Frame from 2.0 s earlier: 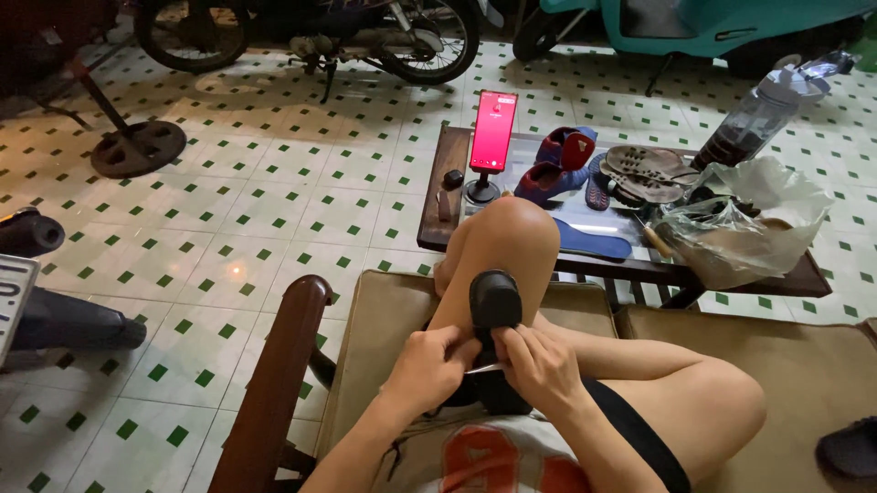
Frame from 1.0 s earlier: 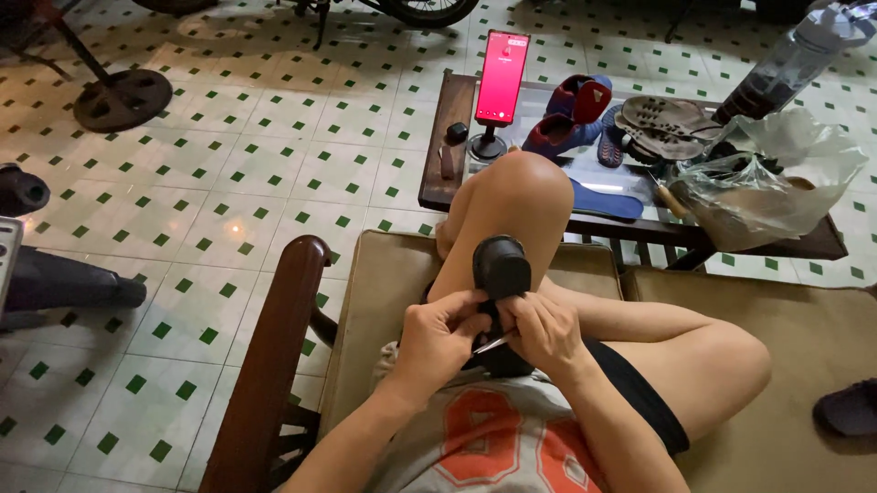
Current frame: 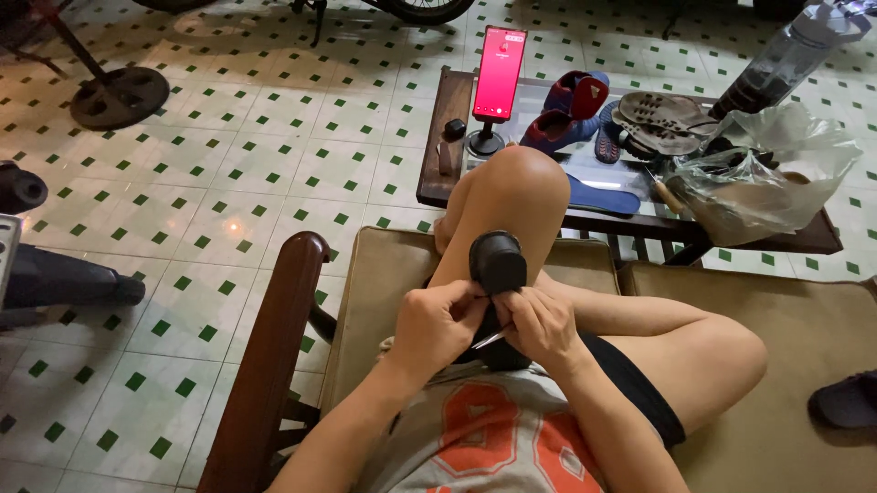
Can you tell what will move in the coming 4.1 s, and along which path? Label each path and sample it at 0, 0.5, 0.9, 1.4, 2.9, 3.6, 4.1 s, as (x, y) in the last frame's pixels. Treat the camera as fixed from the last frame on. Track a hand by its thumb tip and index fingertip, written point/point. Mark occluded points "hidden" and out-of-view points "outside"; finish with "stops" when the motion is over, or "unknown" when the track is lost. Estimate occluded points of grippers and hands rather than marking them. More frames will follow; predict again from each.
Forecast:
black heeled shoe: (497, 289) (499, 286) (496, 290) (500, 289) (502, 289) (498, 299) (507, 304)
black shoelace: (395, 422) (401, 411) (401, 415) (402, 412) (417, 387) (422, 383) (434, 311)
thin metal tool: (489, 340) (494, 344) (490, 338) (525, 318) (525, 319) (528, 305) (552, 290)
left hand: (486, 294)/(484, 297) (475, 289)/(476, 304) (472, 292)/(479, 305) (482, 300)/(481, 317) (488, 294)/(495, 298) (470, 299)/(461, 297) (387, 336)/(366, 357)
right hand: (503, 303)/(503, 315) (510, 302)/(506, 316) (496, 303)/(497, 307) (503, 305)/(497, 301) (490, 317)/(489, 309) (493, 309)/(512, 307) (509, 298)/(519, 294)

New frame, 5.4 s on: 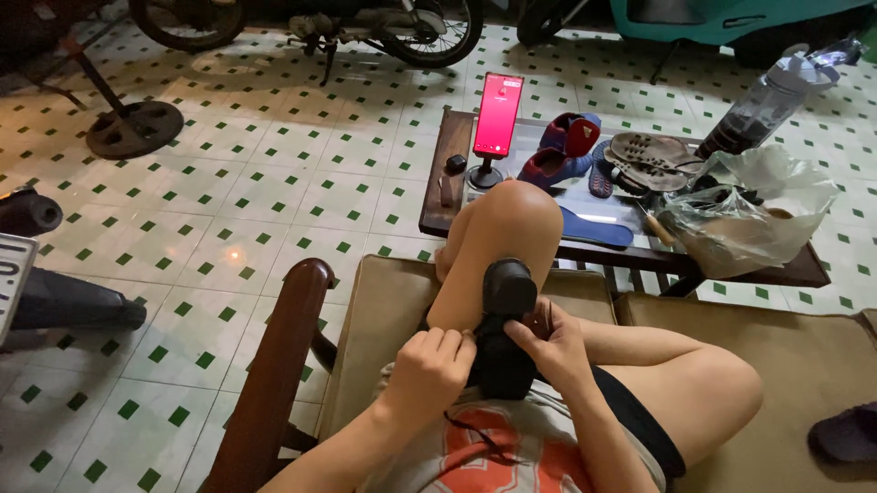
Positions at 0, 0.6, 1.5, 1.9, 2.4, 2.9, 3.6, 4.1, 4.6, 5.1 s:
thin metal tool: (548, 316) (555, 321) (563, 336) stops
left hand: (465, 339)/(464, 344) (461, 303)/(457, 257) (480, 323)/(472, 309) (489, 323)/(481, 309) (488, 311)/(476, 340) (490, 318)/(485, 344) (488, 322)/(479, 342) (489, 322)/(481, 342) (486, 326)/(477, 343) (484, 326)/(472, 344)
right hand: (509, 325)/(523, 322) (520, 314)/(519, 317) (547, 343)/(543, 338) (546, 344)/(541, 341) (556, 338)/(544, 337) stops

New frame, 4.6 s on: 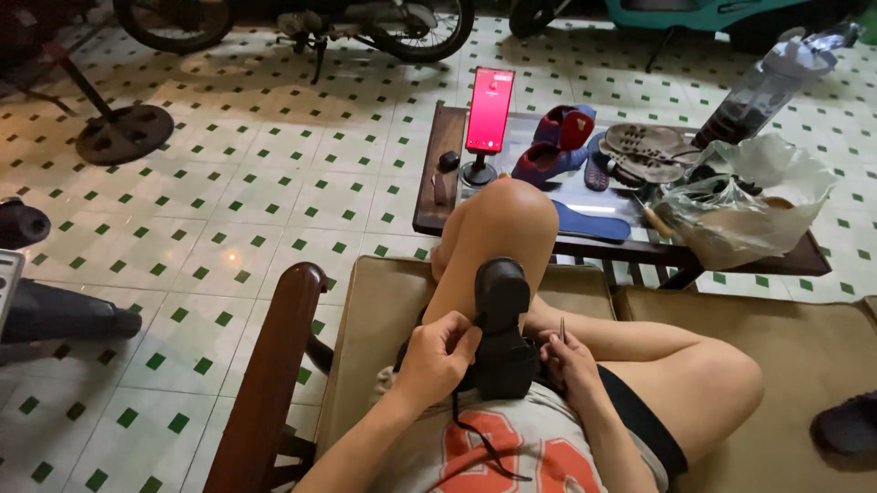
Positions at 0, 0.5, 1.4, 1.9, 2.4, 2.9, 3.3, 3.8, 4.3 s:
black heeled shoe: (502, 327) (501, 329) (500, 325) (500, 326) (500, 328) (500, 326) (496, 328) (491, 318) (491, 312)
thin metal tool: (562, 331) (561, 332) (566, 328) (582, 331) (581, 334) (577, 337) (559, 340) (528, 346) (481, 354)
right hand: (552, 337)/(542, 336) (551, 337)/(541, 336) (564, 317)/(566, 334) (575, 328)/(586, 343) (575, 329)/(581, 347) (570, 333)/(578, 343) (589, 324)/(580, 331) (514, 324)/(495, 316) (497, 321)/(498, 326)

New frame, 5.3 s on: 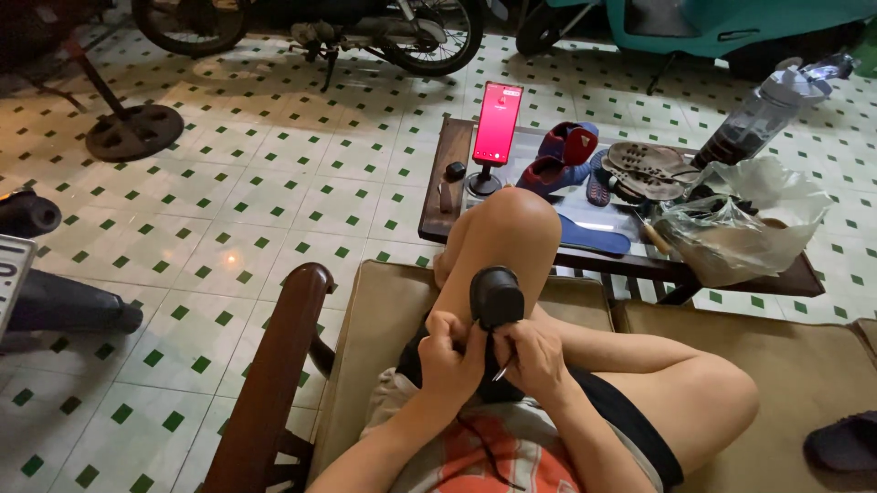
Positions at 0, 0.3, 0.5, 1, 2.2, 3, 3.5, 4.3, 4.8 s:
black shoelace: (478, 435) (480, 439) (481, 439) (483, 437) (483, 425) (484, 427) (447, 335) hidden hidden
thin metal tool: (500, 373) (502, 379) (505, 380) (504, 375) (501, 369) (501, 369) (502, 368) (509, 364) (534, 356)
left hand: (479, 326)/(465, 340) (474, 330)/(473, 328) (483, 333)/(480, 329) (487, 336)/(493, 331) (447, 317)/(449, 315) (475, 322)/(470, 330) (396, 367)/(388, 375) (493, 336)/(468, 335) (485, 322)/(475, 350)

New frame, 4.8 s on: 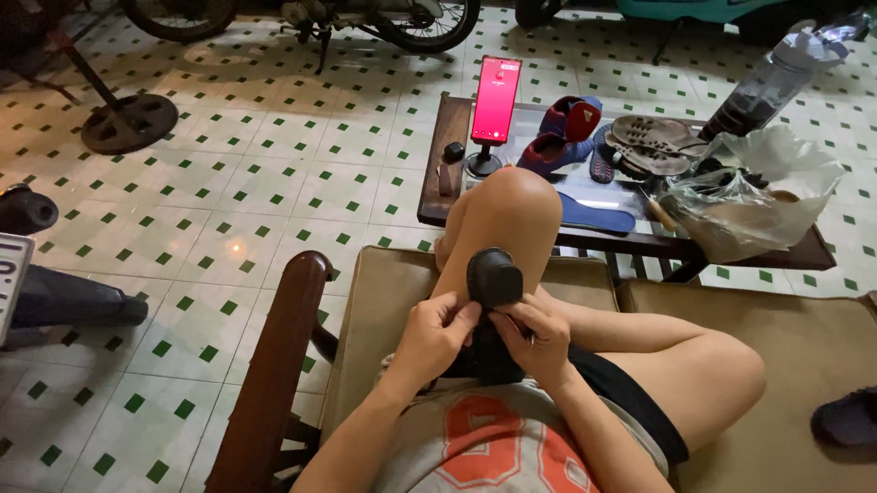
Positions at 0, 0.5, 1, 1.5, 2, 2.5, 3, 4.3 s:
black shoelace: hidden (438, 386) (442, 385) (443, 381) (444, 378) (438, 389) (406, 405) (402, 403)
thin metal tool: (529, 338) (507, 346) (489, 355) (498, 360) (491, 357) (484, 354) (476, 351) (472, 345)
left hand: (480, 304)/(470, 333) (464, 320)/(469, 339) (463, 317)/(470, 338) (469, 320)/(461, 340) (457, 313)/(457, 326) (458, 318)/(455, 334) (453, 320)/(453, 334) (472, 317)/(462, 319)
right hand: (490, 307)/(493, 306) (483, 311)/(482, 310) (486, 309)/(488, 326) (487, 314)/(489, 319) (543, 298)/(546, 287) (515, 316)/(518, 308) (492, 308)/(482, 320) (484, 310)/(487, 311)

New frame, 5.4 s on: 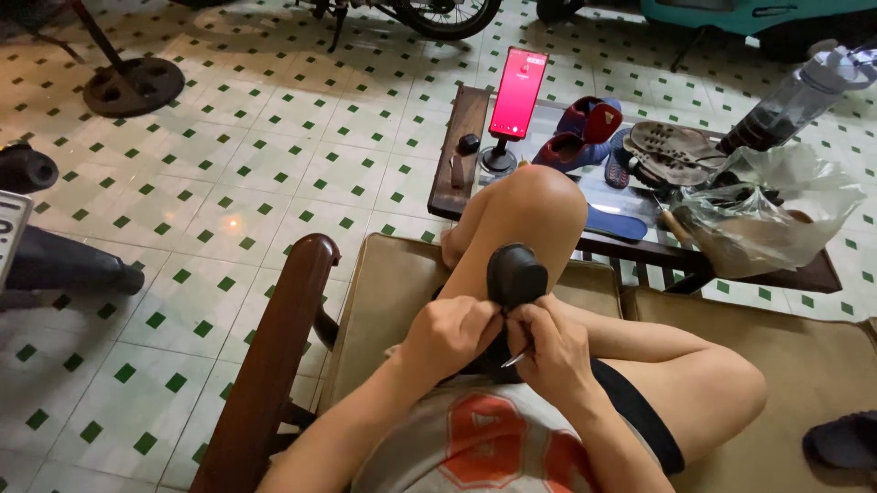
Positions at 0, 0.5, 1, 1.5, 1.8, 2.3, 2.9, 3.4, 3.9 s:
black heeled shoe: (511, 303) (502, 308) (500, 312) (498, 315) (497, 316) (494, 320) (505, 311) (507, 318) (502, 307)
thin metal tool: (514, 360) (510, 361) (514, 368) (508, 370) (503, 376) (506, 371) (510, 370) (556, 362) (501, 354)
left hand: (503, 310)/(492, 315) (493, 322)/(493, 319) (496, 319)/(486, 327) (496, 328)/(492, 335) (489, 324)/(488, 335) (471, 318)/(473, 321) (484, 328)/(483, 308) stops
right hand: (511, 320)/(512, 318) (515, 323)/(511, 321) (514, 326)/(514, 324) (522, 336)/(509, 329) (518, 339)/(506, 332) (510, 329)/(506, 333) (501, 329)/(490, 318) (538, 322)/(532, 313) (511, 313)/(510, 312)

